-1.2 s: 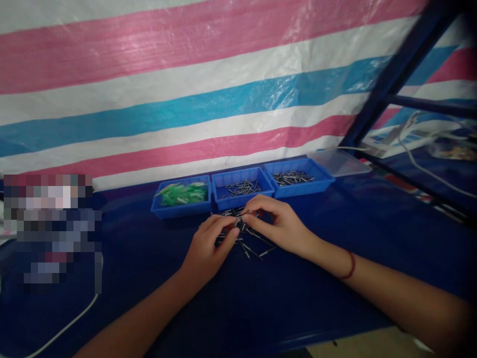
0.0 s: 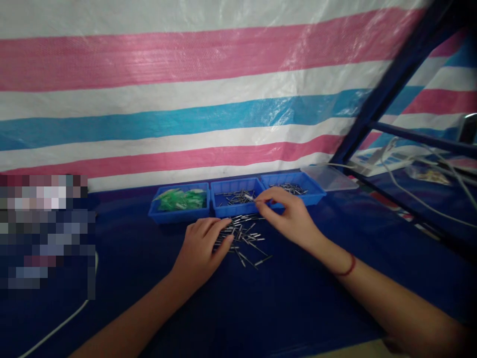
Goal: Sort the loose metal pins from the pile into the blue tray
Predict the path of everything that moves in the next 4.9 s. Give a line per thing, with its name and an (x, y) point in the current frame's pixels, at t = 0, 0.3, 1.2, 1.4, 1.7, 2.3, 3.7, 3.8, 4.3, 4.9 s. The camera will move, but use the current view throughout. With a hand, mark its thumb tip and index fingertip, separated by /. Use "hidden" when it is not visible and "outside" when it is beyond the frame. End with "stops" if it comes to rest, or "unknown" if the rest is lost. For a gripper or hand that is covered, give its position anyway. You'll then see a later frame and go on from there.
thin metal pin: hidden hidden (230, 233) (230, 236) (230, 234) (237, 220) hidden hidden hidden hidden
left hand: (229, 238)/(233, 225) (228, 246)/(234, 239) (227, 235)/(230, 230) (226, 235)/(231, 235) (226, 235)/(230, 234) (229, 238)/(231, 226) (230, 238)/(235, 241) (231, 239)/(237, 240) (231, 240)/(236, 242) (224, 233)/(226, 231)
right hand: (261, 204)/(258, 207) (278, 186)/(278, 184) (232, 240)/(230, 244) (231, 242)/(229, 246) (233, 239)/(231, 243) (245, 223)/(241, 223) (237, 236)/(234, 239) (238, 237)/(233, 240) (240, 235)/(231, 237) (240, 232)/(234, 233)

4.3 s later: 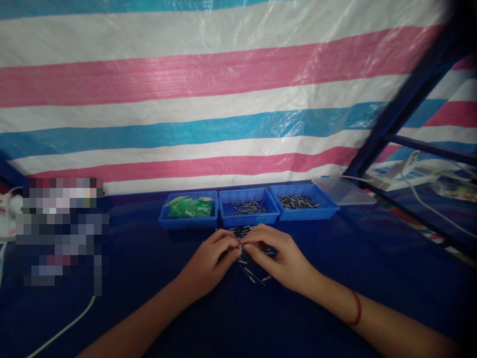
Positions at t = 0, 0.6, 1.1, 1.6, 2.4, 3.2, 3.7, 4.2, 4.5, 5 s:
thin metal pin: (241, 246) (237, 239) (286, 190) hidden hidden hidden hidden hidden hidden hidden
thin metal pin: hidden hidden hidden hidden (239, 246) (238, 245) (242, 242) (245, 239) (294, 189) hidden
left hand: (240, 251)/(244, 253) (233, 243)/(235, 241) (236, 258)/(238, 247) (234, 251)/(233, 253) (236, 247)/(236, 247) (235, 247)/(236, 246) (235, 246)/(237, 246) (237, 250)/(238, 245) (236, 259)/(239, 252) (236, 250)/(238, 253)
right hand: (249, 246)/(240, 247) (249, 243)/(243, 243) (292, 196)/(290, 198) (257, 231)/(253, 230) (241, 252)/(242, 262) (241, 250)/(238, 251) (246, 245)/(241, 246) (249, 242)/(245, 240) (290, 197)/(286, 192) (266, 222)/(260, 222)

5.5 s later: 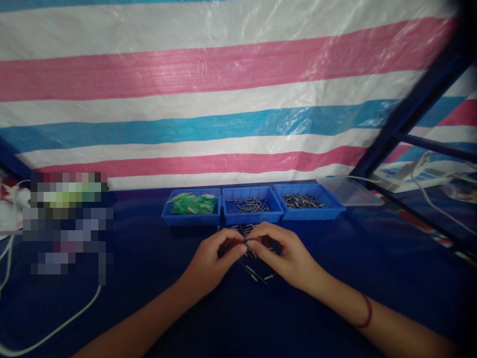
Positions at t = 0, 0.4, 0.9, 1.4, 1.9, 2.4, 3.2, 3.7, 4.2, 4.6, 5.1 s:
thin metal pin: (245, 242) (245, 239) (243, 245) (244, 243) (248, 241) (300, 187) hidden hidden hidden hidden hidden
left hand: (244, 249)/(245, 247) (238, 241)/(238, 241) (239, 243)/(239, 245) (239, 244)/(240, 245) (239, 245)/(240, 244) (237, 243)/(237, 244) (229, 237)/(238, 232) (228, 236)/(236, 227) (238, 246)/(244, 237) (241, 246)/(244, 251) (243, 247)/(248, 255)
right hand: (252, 243)/(249, 244) (254, 244)/(251, 247) (248, 251)/(245, 259) (249, 250)/(247, 256) (252, 246)/(251, 247) (294, 196)/(293, 194) (259, 252)/(245, 251) (255, 248)/(251, 252) (249, 244)/(245, 243) (248, 251)/(242, 245) (252, 244)/(249, 241)

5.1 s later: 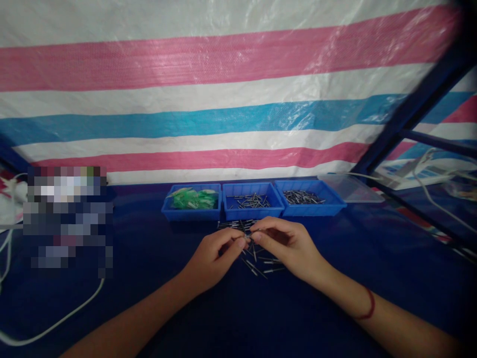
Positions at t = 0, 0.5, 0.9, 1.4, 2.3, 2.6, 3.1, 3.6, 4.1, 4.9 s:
thin metal pin: (248, 237) (247, 234) (244, 235) (294, 181) hidden hidden hidden hidden hidden hidden
thin metal pin: hidden hidden hidden hidden hidden hidden hidden (241, 233) (241, 236) (252, 227)
left hand: (244, 241)/(249, 249) (244, 241)/(244, 243) (239, 239)/(240, 238) (236, 246)/(241, 232) (238, 245)/(244, 243) (239, 248)/(245, 238) (237, 244)/(241, 231) (240, 240)/(240, 237) (239, 240)/(238, 241) (241, 242)/(242, 234)
right hand: (254, 238)/(250, 235) (253, 237)/(249, 235) (250, 238)/(246, 240) (300, 188)/(298, 189) (245, 251)/(243, 249) (250, 244)/(247, 244) (249, 238)/(244, 238) (247, 237)/(246, 232) (243, 244)/(240, 250) (260, 226)/(257, 227)

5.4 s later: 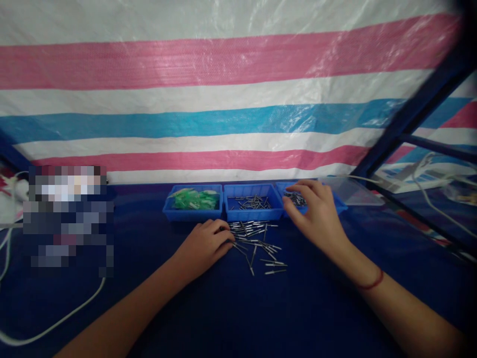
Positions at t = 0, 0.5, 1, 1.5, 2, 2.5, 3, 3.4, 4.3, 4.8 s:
thin metal pin: hidden hidden (247, 234) (249, 234) (288, 188) hidden hidden hidden hidden hidden
left hand: (231, 245)/(236, 243) (235, 233)/(237, 237) (240, 237)/(243, 243) (243, 240)/(243, 240) (235, 242)/(240, 235) (238, 242)/(237, 241) (243, 239)/(246, 240) (246, 244)/(249, 246) (244, 242)/(243, 232) (235, 244)/(238, 236)
right hand: (286, 201)/(285, 191) (255, 242)/(248, 233) (254, 234)/(250, 233) (256, 237)/(252, 238) (294, 199)/(291, 199) (262, 230)/(258, 229) (252, 239)/(248, 240) (255, 238)/(251, 238) (252, 237)/(249, 241) (303, 190)/(299, 185)

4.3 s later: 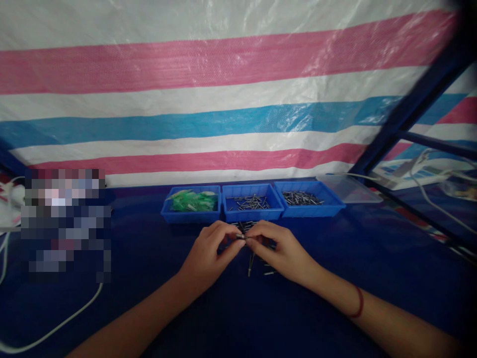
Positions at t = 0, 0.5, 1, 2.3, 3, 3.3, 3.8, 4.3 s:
thin metal pin: hidden hidden hidden (244, 241) (282, 196) (292, 193) hidden hidden
left hand: (242, 243)/(241, 234) (233, 246)/(236, 238) (237, 242)/(238, 243) (242, 242)/(243, 242) (237, 244)/(239, 232) (215, 247)/(218, 229) (217, 238)/(224, 224) (228, 241)/(234, 237)
right hand: (250, 238)/(247, 242) (300, 190)/(297, 185) (249, 245)/(244, 241) (247, 247)/(245, 250) (291, 197)/(288, 201) (297, 198)/(296, 197) (269, 256)/(267, 252) (265, 249)/(258, 232)

